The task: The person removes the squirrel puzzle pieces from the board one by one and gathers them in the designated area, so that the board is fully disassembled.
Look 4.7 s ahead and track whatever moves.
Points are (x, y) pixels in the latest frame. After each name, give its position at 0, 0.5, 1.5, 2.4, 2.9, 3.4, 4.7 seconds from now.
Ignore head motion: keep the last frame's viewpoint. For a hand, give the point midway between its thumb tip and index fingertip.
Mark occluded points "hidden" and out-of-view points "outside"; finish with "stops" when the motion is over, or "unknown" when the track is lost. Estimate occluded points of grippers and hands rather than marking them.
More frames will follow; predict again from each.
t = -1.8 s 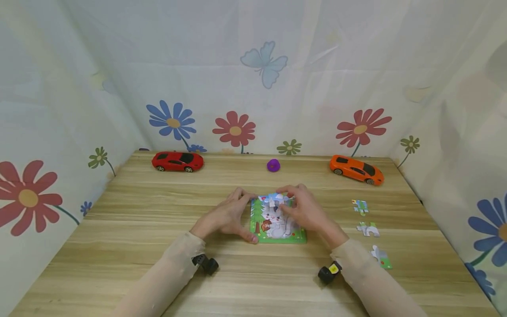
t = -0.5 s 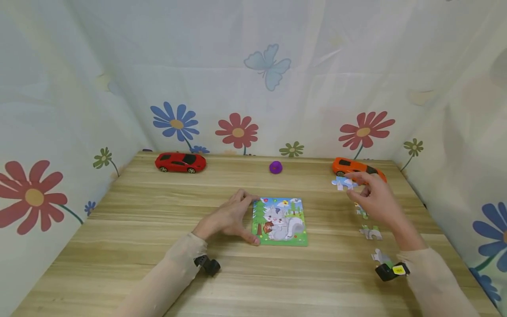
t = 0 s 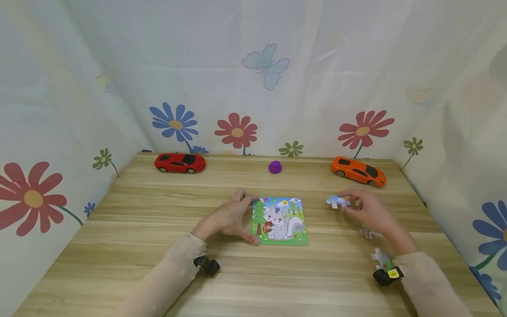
right hand: (332, 201) (331, 206) (332, 199) (321, 180) (299, 179) (281, 194) (271, 217)

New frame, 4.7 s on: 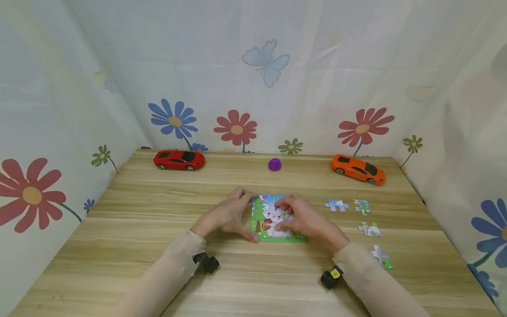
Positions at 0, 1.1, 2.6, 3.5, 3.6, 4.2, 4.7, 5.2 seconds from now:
squirrel face puzzle piece: (277, 216) (278, 213) (277, 213) (282, 206) (284, 204) (319, 186) (343, 194) (346, 216)
right hand: (270, 215) (270, 213) (273, 212) (277, 203) (279, 200) (313, 186) (336, 192) (339, 214)

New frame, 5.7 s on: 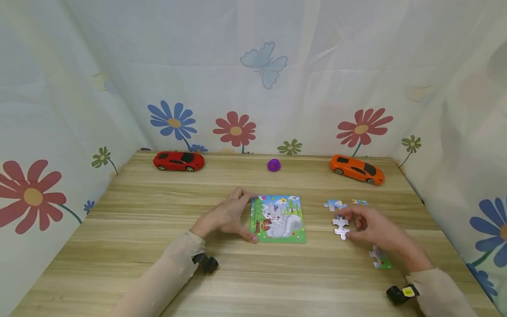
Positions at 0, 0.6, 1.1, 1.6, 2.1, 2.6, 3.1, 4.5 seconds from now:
right hand: (333, 224) (332, 224) (333, 220) (327, 203) (307, 192) (289, 198) (277, 217) (270, 229)

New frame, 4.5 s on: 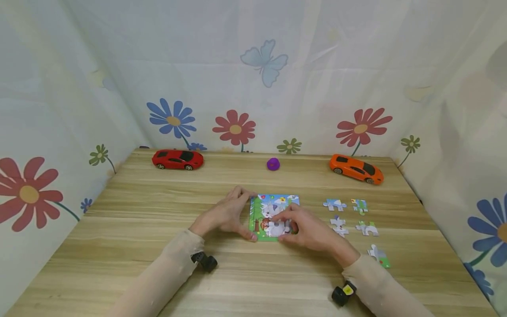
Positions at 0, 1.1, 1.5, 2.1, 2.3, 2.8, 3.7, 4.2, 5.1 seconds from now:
white squirrel body puzzle piece: (276, 228) (282, 220) (295, 205) (330, 199) (342, 204) (350, 230) (346, 253) stops
right hand: (270, 228) (275, 220) (287, 206) (321, 199) (331, 203) (341, 228) (336, 251) stops

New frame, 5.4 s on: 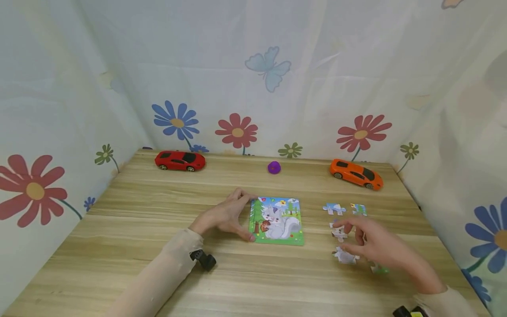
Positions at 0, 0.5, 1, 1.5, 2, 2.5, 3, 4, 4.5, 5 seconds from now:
right hand: (328, 234) (309, 199) (290, 186) (275, 180) (263, 194) (259, 208) stops

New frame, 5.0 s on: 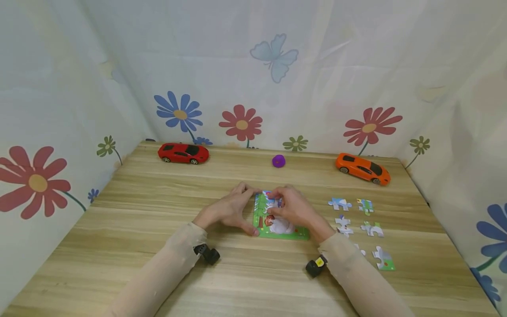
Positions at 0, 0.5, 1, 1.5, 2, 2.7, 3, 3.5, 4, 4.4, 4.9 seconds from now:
green treetop corner puzzle piece: (266, 200) (267, 201) (274, 195) (305, 175) (325, 178) (319, 197) (317, 202) stops
right hand: (263, 203) (263, 203) (268, 194) (299, 176) (319, 179) (312, 196) (311, 200) (311, 201) (311, 198) (310, 191) (306, 185)

